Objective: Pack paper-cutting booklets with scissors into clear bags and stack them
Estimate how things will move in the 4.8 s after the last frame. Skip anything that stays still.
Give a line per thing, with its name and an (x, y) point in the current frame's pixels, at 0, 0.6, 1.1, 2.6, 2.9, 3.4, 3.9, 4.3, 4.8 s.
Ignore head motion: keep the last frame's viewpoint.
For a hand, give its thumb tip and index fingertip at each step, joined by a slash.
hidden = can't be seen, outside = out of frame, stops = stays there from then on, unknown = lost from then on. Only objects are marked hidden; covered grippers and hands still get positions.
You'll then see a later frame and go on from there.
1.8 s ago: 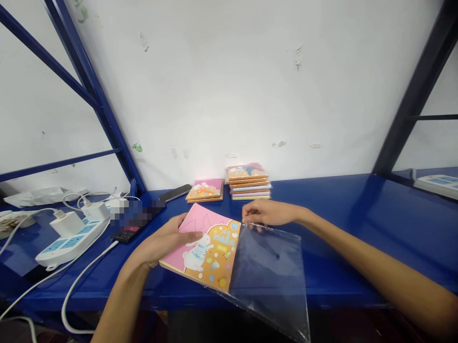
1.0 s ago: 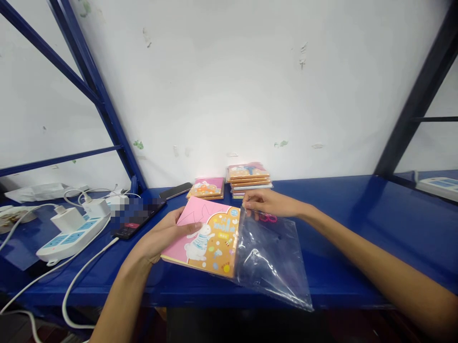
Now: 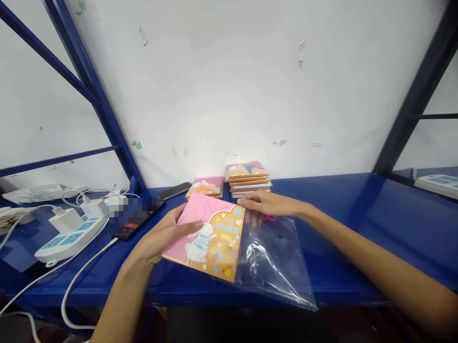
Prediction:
light pink booklet with rabbit cover: (206, 237) (213, 235) (211, 179) (220, 219) (218, 220) (218, 220) (217, 219) (215, 220) (213, 220)
clear plastic bag: (272, 257) (268, 260) (232, 225) (220, 217) (218, 218) (218, 218) (217, 217) (215, 218) (213, 218)
pink scissors: (268, 218) (268, 218) (268, 218) (268, 218) (268, 218) (260, 211) (255, 210) (250, 163) (221, 191)
left hand: (208, 222)/(205, 207) (207, 214)/(209, 204) (205, 199)/(205, 184) (208, 203)/(198, 190) (205, 201)/(197, 192) (201, 197)/(196, 194) (206, 200)/(196, 193) stops
right hand: (239, 206)/(242, 216) (242, 214)/(239, 219) (244, 183)/(231, 178) (250, 174)/(231, 186) (252, 203)/(261, 204) (257, 221)/(262, 218) (252, 220)/(244, 209) (256, 167)/(252, 165) (241, 187)/(235, 170)

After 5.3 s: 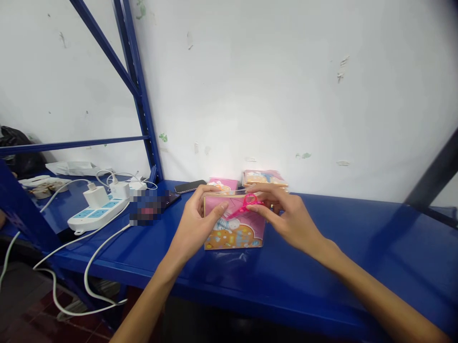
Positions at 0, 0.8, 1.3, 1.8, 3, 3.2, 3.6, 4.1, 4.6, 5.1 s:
light pink booklet with rabbit cover: (233, 222) (237, 223) (241, 250) (241, 257) (242, 257) stops
clear plastic bag: (233, 220) (237, 221) (241, 249) (241, 255) (242, 257) stops
pink scissors: (244, 207) (245, 232) (246, 251) (246, 257) stops
left hand: (230, 202)/(221, 194) (230, 207)/(222, 194) (226, 220)/(225, 215) (220, 223)/(225, 223) (235, 230)/(234, 225) (235, 230)/(234, 225) (236, 231)/(233, 227) (237, 230)/(239, 231) (244, 241)/(241, 234) (242, 242)/(239, 231)
right hand: (250, 206)/(248, 193) (258, 205)/(252, 196) (253, 215)/(251, 218) (263, 221)/(253, 219) (259, 221)/(250, 224) (260, 222)/(249, 224) (264, 228)/(253, 229) (265, 231)/(249, 230) (264, 232)/(244, 231) (264, 233)/(243, 230)

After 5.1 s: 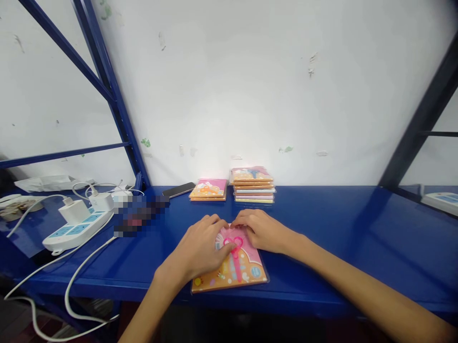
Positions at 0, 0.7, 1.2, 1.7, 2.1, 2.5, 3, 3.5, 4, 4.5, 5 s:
light pink booklet with rabbit cover: (229, 257) (229, 258) (229, 256) (230, 254) (234, 234) (255, 162) (250, 171) stops
clear plastic bag: (229, 257) (229, 258) (229, 256) (230, 254) (234, 234) (255, 162) (250, 171) stops
pink scissors: (235, 254) (236, 255) (235, 253) (236, 253) (241, 235) (260, 161) (258, 166) (256, 170) stops
magenta paper stack: (210, 189) (210, 189) (210, 189) (210, 189) (210, 189) (210, 189) (210, 189) (208, 190) (215, 243) (224, 234) (235, 234)
orange and white rabbit cover card: (207, 191) (207, 191) (207, 191) (207, 191) (207, 191) (207, 191) (207, 191) (203, 193) (214, 251) (228, 238) (242, 234)
orange scissors: hidden hidden hidden hidden hidden (205, 188) (205, 188) (204, 192) (211, 249) (226, 234) (240, 231)
clear plastic bag: (210, 189) (210, 189) (210, 189) (210, 189) (210, 189) (210, 189) (210, 189) (208, 190) (215, 243) (223, 235) (235, 234)
left hand: (230, 240)/(227, 230) (232, 240)/(229, 233) (220, 225)/(220, 221) (219, 220)/(219, 222) (209, 208)/(210, 201) (206, 209)/(210, 207) (204, 213)/(208, 218) (197, 210)/(201, 209) (209, 223)/(216, 221) (204, 220)/(203, 222) (211, 226)/(214, 225)
right hand: (251, 229)/(231, 228) (250, 228)/(229, 229) (252, 214)/(243, 215) (239, 218)/(241, 224) (246, 208)/(248, 207) (265, 152)/(263, 158) (247, 160)/(246, 159) (199, 212)/(203, 197) (237, 262)/(226, 256) (256, 223)/(261, 232) (254, 215)/(266, 233)

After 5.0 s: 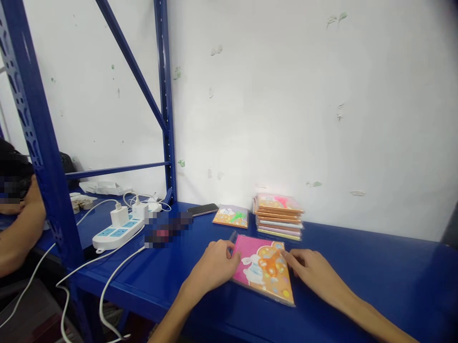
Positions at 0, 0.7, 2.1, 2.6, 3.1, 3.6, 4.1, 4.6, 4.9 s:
magenta paper stack: (261, 268) (266, 255) (239, 238) (270, 253) (279, 253) (284, 254) (270, 255) (226, 243) (226, 251)
orange and white rabbit cover card: (269, 270) (276, 257) (248, 240) (281, 253) (291, 251) (296, 251) (310, 244) (299, 243) (282, 256)
orange scissors: (270, 264) (276, 249) (261, 240) (298, 255) (308, 250) (310, 249) (323, 241) (317, 239) (299, 256)
clear plastic bag: (261, 268) (266, 257) (336, 279) stops
left hand: (237, 252)/(238, 252) (242, 239)/(240, 249) (221, 230)/(224, 231) (247, 244)/(253, 252) (256, 250)/(259, 251) (261, 250)/(261, 251) (254, 250)/(251, 240) (218, 234)/(216, 229) (216, 248)/(214, 244)
right hand: (282, 250)/(296, 274) (283, 241)/(275, 240) (307, 225)/(310, 239) (285, 238)/(288, 258) (296, 235)/(287, 248) (301, 233)/(290, 246) (313, 225)/(307, 235) (309, 224)/(297, 234) (292, 244)/(290, 259)

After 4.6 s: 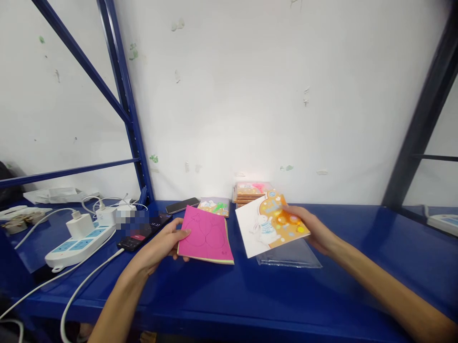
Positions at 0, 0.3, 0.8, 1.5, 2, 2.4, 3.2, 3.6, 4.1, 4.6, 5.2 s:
magenta paper stack: (205, 236) (206, 244) stops
orange and white rabbit cover card: (273, 225) (259, 240) (266, 238) (264, 244) (265, 244) (276, 242) (276, 248) stops
orange scissors: (286, 219) (272, 237) (277, 234) (246, 255) stops
clear plastic bag: (290, 253) (290, 253) (314, 254) (335, 233) (340, 234) stops
lavender paper stack: (213, 206) (213, 206) (213, 206) (213, 206) (213, 206) (213, 206) (215, 206) (214, 207) (206, 197) (217, 240) (233, 240)
orange and white rabbit cover card: (212, 208) (212, 208) (212, 208) (212, 208) (212, 208) (212, 208) (213, 209) (212, 210) (198, 197) (204, 239) (217, 238)
green scissors: (218, 207) (218, 207) (218, 207) (218, 207) (218, 207) (218, 207) (218, 207) (218, 207) (207, 198) (216, 241) (226, 240)
clear plastic bag: (213, 206) (213, 206) (213, 206) (213, 206) (213, 206) (213, 206) (215, 206) (214, 207) (206, 197) (217, 240) (233, 240)
left hand: (194, 230)/(194, 225) (194, 244)/(193, 240) (198, 242)/(195, 239) (198, 234)/(192, 225) (230, 249)/(233, 234) (247, 260)/(255, 261) (210, 207)/(199, 210) (211, 211)/(198, 211) (194, 191)/(193, 190) (198, 218)/(198, 217) (209, 219)/(216, 223)
right hand: (279, 207)/(270, 217) (266, 228)/(266, 241) (275, 224)/(279, 236) (281, 217)/(293, 233) (270, 239)/(282, 243) (278, 240)/(292, 240) (276, 223)/(284, 239) (279, 218)/(284, 233) (279, 216)/(286, 234) (241, 230)/(241, 216) (249, 227)/(250, 238)

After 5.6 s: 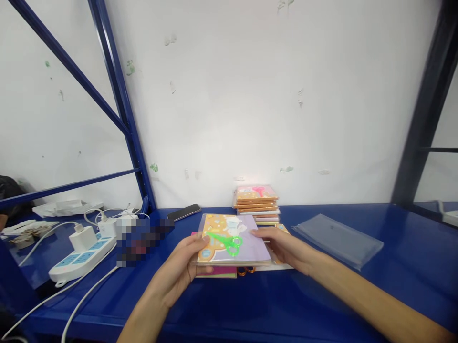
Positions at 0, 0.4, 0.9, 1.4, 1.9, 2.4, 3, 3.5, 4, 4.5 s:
magenta paper stack: (215, 271) (215, 271) (215, 271) (215, 271) (215, 271) (215, 271) (215, 271) (212, 252) (212, 236) (207, 240)
lavender paper stack: (233, 239) (253, 228) (261, 217) (248, 232) (250, 232) (279, 192) (272, 201) (264, 211) (258, 223) (204, 303)
orange and white rabbit cover card: (218, 236) (235, 228) (245, 215) (226, 228) (211, 226) (278, 295) (321, 332) (317, 309) stops
green scissors: (228, 243) (243, 224) (227, 224) stops
clear plastic bag: (229, 240) (193, 229) (198, 223) (194, 230) stops
left hand: (212, 239)/(216, 235) (177, 233)/(186, 221) (174, 226)/(174, 218) (215, 232)/(213, 258) (202, 229)/(188, 260) (254, 286)/(251, 269) outside/(289, 306) (213, 283)/(216, 282) (212, 249)/(208, 258) (156, 237)/(135, 255)
right hand: (250, 231)/(245, 233) (263, 217)/(258, 220) (274, 212)/(270, 210) (260, 219)/(252, 216) (256, 219)/(252, 223) (293, 191)/(292, 193) (285, 197)/(284, 199) (275, 203)/(276, 210) (268, 211)/(267, 218) (226, 267)/(225, 272)

